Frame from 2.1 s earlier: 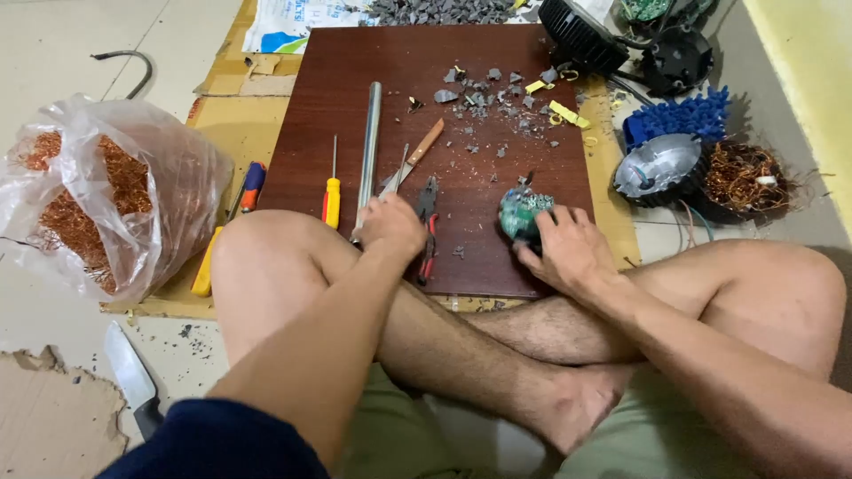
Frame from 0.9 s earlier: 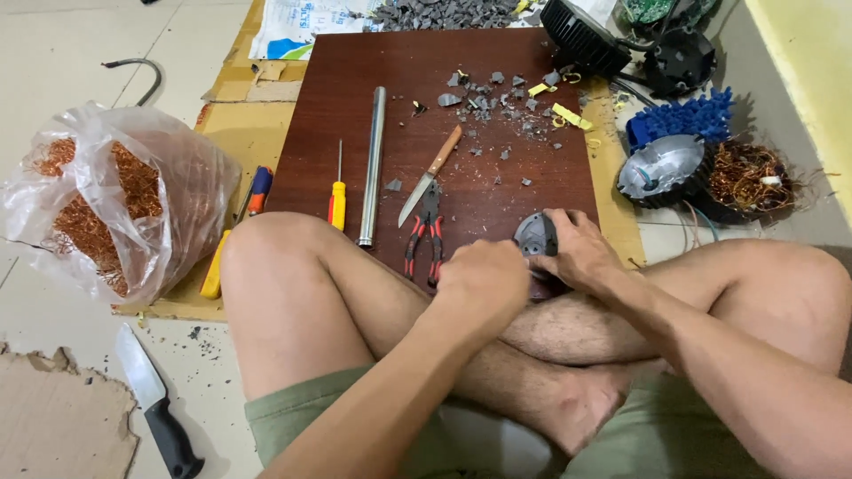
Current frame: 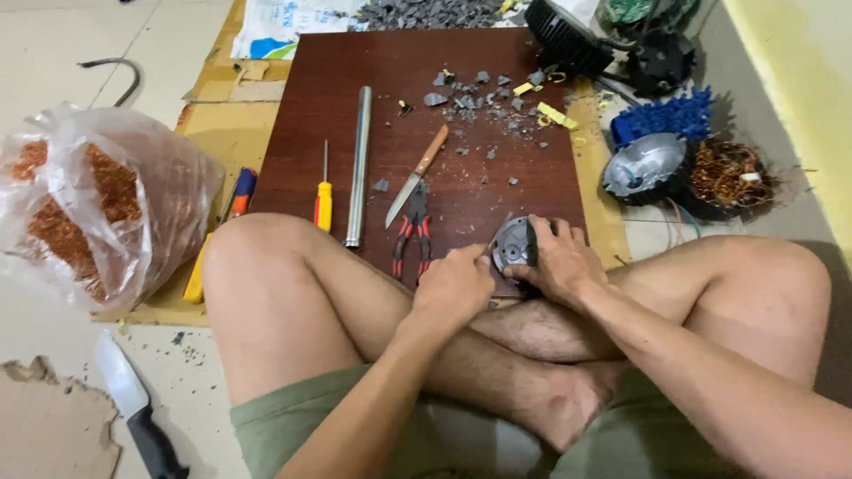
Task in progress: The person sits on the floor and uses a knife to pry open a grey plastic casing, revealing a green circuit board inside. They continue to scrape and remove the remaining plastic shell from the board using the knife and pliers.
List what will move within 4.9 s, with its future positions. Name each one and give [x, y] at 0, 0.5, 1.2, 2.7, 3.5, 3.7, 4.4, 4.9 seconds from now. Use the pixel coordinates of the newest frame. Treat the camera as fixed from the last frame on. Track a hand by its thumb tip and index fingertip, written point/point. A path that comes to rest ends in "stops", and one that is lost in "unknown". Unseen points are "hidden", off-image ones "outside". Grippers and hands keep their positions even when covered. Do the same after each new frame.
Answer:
round grey-coated circuit board: [515, 246] [512, 249] [510, 251] [506, 268] [503, 259] [509, 253] [507, 255] [497, 260]
thin metal prying screwdriver: hidden hidden hidden [479, 273] [495, 272] [500, 271] [488, 272] [478, 272]
small grey casing fragment: hidden hidden hidden [554, 227] [582, 206] stops
left hand: [479, 260]/[488, 257] [511, 295]/[509, 294] [497, 276]/[501, 262] [469, 326]/[464, 295] [485, 307]/[480, 301] [502, 321]/[489, 283] [494, 256]/[487, 236] [470, 314]/[473, 294]
right hand: [511, 272]/[535, 219] [520, 273]/[531, 222] [513, 282]/[532, 233] [546, 236]/[543, 226] [502, 284]/[527, 229] [508, 280]/[542, 229] [509, 293]/[525, 241] [497, 284]/[508, 240]

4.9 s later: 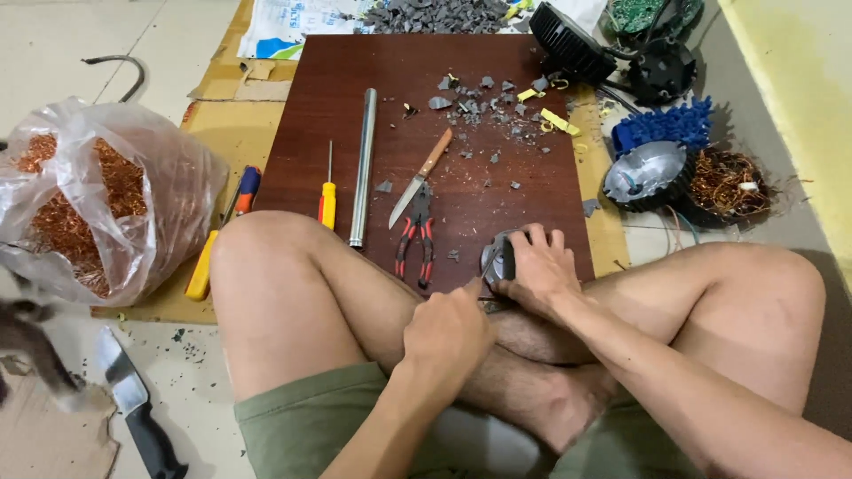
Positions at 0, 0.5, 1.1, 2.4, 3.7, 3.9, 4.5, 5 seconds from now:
round grey-coated circuit board: [502, 261] [510, 267] [516, 266] [523, 256] [519, 256] [511, 257] [512, 259] [520, 254]
left hand: [474, 313]/[478, 294] [470, 321]/[476, 297] [472, 318]/[476, 292] [487, 285]/[488, 287] [498, 264]/[499, 249] [468, 293]/[480, 291] [470, 314]/[477, 299] [484, 291]/[499, 288]
right hand: [501, 285]/[512, 242] [517, 259]/[519, 242] [552, 227]/[576, 200] [518, 279]/[554, 243] [512, 281]/[545, 241] [514, 282]/[530, 222] [509, 283]/[527, 233] [518, 276]/[535, 232]

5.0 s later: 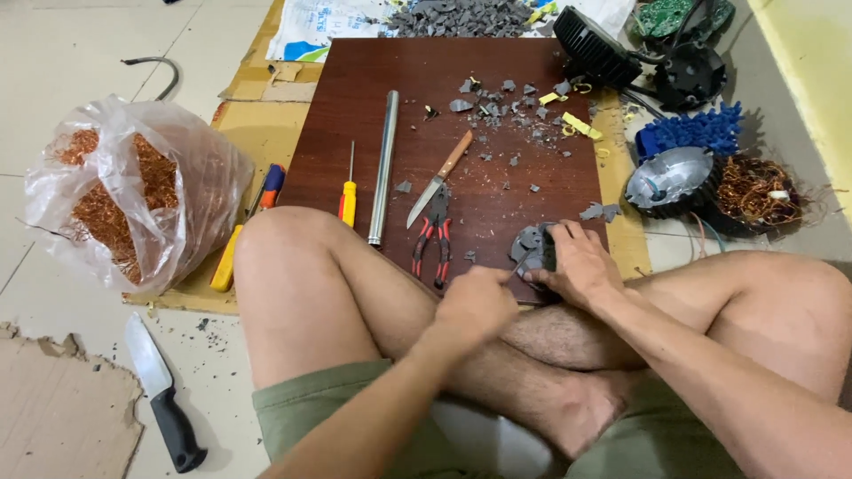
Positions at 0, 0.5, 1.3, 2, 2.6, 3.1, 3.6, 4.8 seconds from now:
round grey-coated circuit board: [535, 253] [525, 257] [527, 252] [537, 249] [532, 260] [540, 279] [541, 277] [525, 264]
left hand: [498, 289]/[513, 286] [494, 310]/[494, 301] [499, 300]/[499, 278] [523, 281]/[519, 275] [489, 264]/[486, 273] [505, 295]/[513, 279] [509, 299]/[516, 280] [496, 309]/[497, 307]
right hand: [532, 275]/[551, 231] [524, 283]/[558, 225] [529, 278]/[555, 231] [536, 275]/[564, 227] [530, 282]/[551, 239] [536, 256]/[526, 244] [520, 255]/[528, 243] [519, 289]/[538, 230]

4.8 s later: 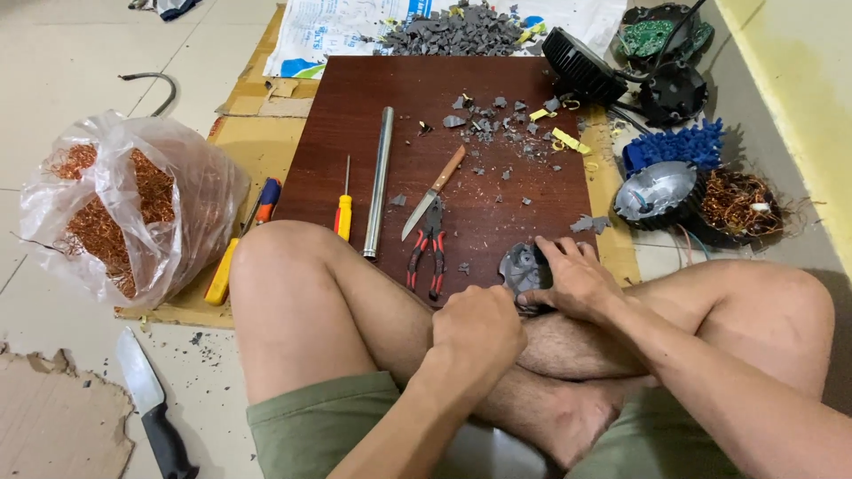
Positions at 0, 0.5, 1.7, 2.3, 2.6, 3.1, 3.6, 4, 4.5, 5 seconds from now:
left hand: [499, 317]/[500, 315] [527, 278]/[520, 292] [487, 308]/[490, 316] [503, 281]/[505, 284] [500, 313]/[503, 311] [510, 302]/[520, 292] [498, 316]/[516, 299] [498, 319]/[516, 307] [501, 305]/[519, 296] [490, 311]/[494, 307]
right hand: [521, 299]/[540, 241] [559, 297]/[542, 241] [524, 303]/[540, 244] [531, 309]/[537, 245] [527, 304]/[543, 242] [531, 297]/[551, 241] [526, 303]/[540, 253] [546, 268]/[556, 266] [560, 259]/[575, 258] [521, 303]/[543, 245]

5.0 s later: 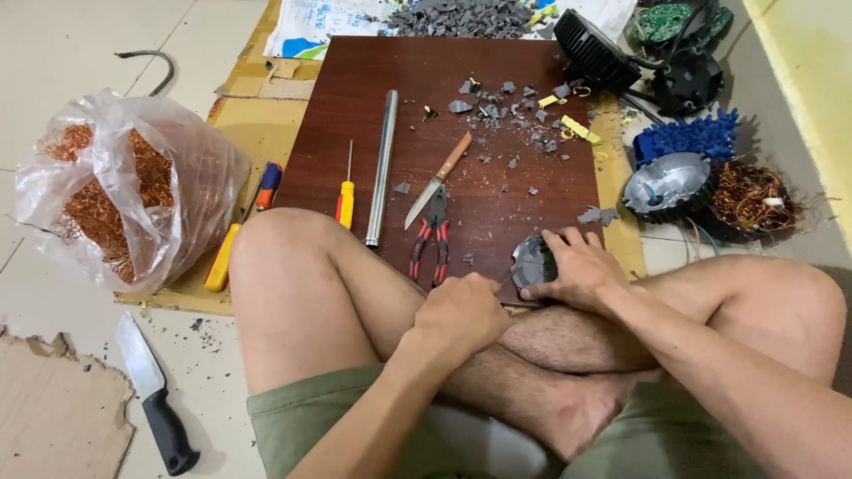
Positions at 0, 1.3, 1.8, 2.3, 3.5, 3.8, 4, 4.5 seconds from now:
round grey-coated circuit board: [535, 266] [545, 262] [546, 261] [537, 261] [548, 262] [549, 254] [556, 250] [558, 247]
thin metal prying screwdriver: [503, 282] [536, 275] [510, 255] [513, 283] hidden hidden [532, 270] [534, 268]
grey casing chip: hidden hidden hidden [537, 244] [565, 169] stops
left hand: [492, 304]/[496, 300] [548, 316]/[528, 300] [499, 280]/[506, 272] [494, 320]/[502, 301] [513, 287]/[509, 291] [538, 300]/[530, 304] [529, 287]/[533, 278] [530, 285]/[523, 279]
right hand: [523, 295]/[547, 235] [535, 288]/[568, 247] [530, 283]/[560, 225] [537, 272]/[538, 246] [529, 276]/[570, 244] [546, 269]/[579, 242] [538, 262]/[588, 237] [543, 258]/[591, 233]

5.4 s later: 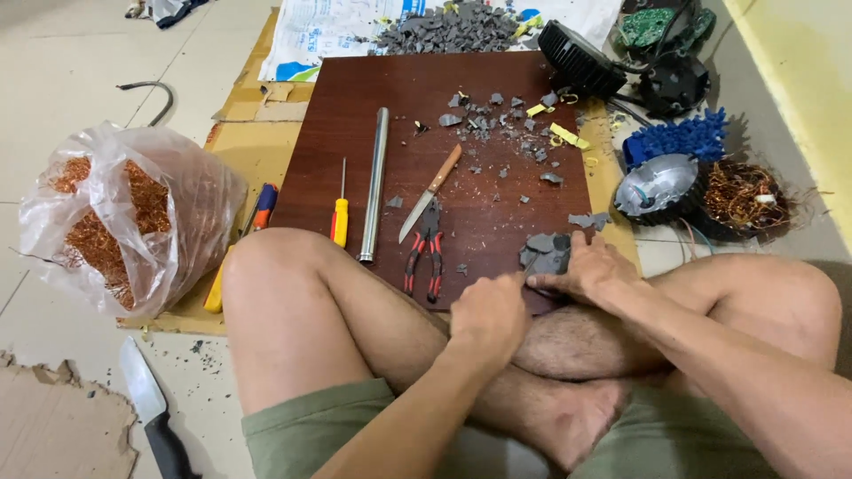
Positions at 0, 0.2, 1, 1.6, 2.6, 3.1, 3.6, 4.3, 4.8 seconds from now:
round grey-coated circuit board: [546, 259] [542, 262] [545, 272] [552, 275] [544, 268] [539, 264] [546, 266] [539, 275] [525, 261]
thin metal prying screwdriver: [524, 271] [517, 271] [511, 281] [510, 284] [520, 282] [525, 282] [512, 275] [511, 274] [494, 273]
rounded grey casing fragment: [539, 243] [535, 244] [529, 250] [538, 204] [492, 200] stops
left hand: [510, 305]/[521, 291] [504, 305]/[513, 276] [493, 301]/[507, 289] [491, 312]/[504, 296] [512, 290]/[502, 294] [523, 306]/[531, 298] [511, 286]/[502, 300] [490, 311]/[498, 293] [487, 291]/[496, 286]
right hand: [530, 275]/[579, 240] [528, 280]/[574, 239] [534, 270]/[534, 243] [547, 215]/[556, 218] [523, 287]/[562, 254] [525, 275]/[571, 255] [525, 278]/[575, 260] [529, 269]/[532, 245] [533, 279]/[525, 227]

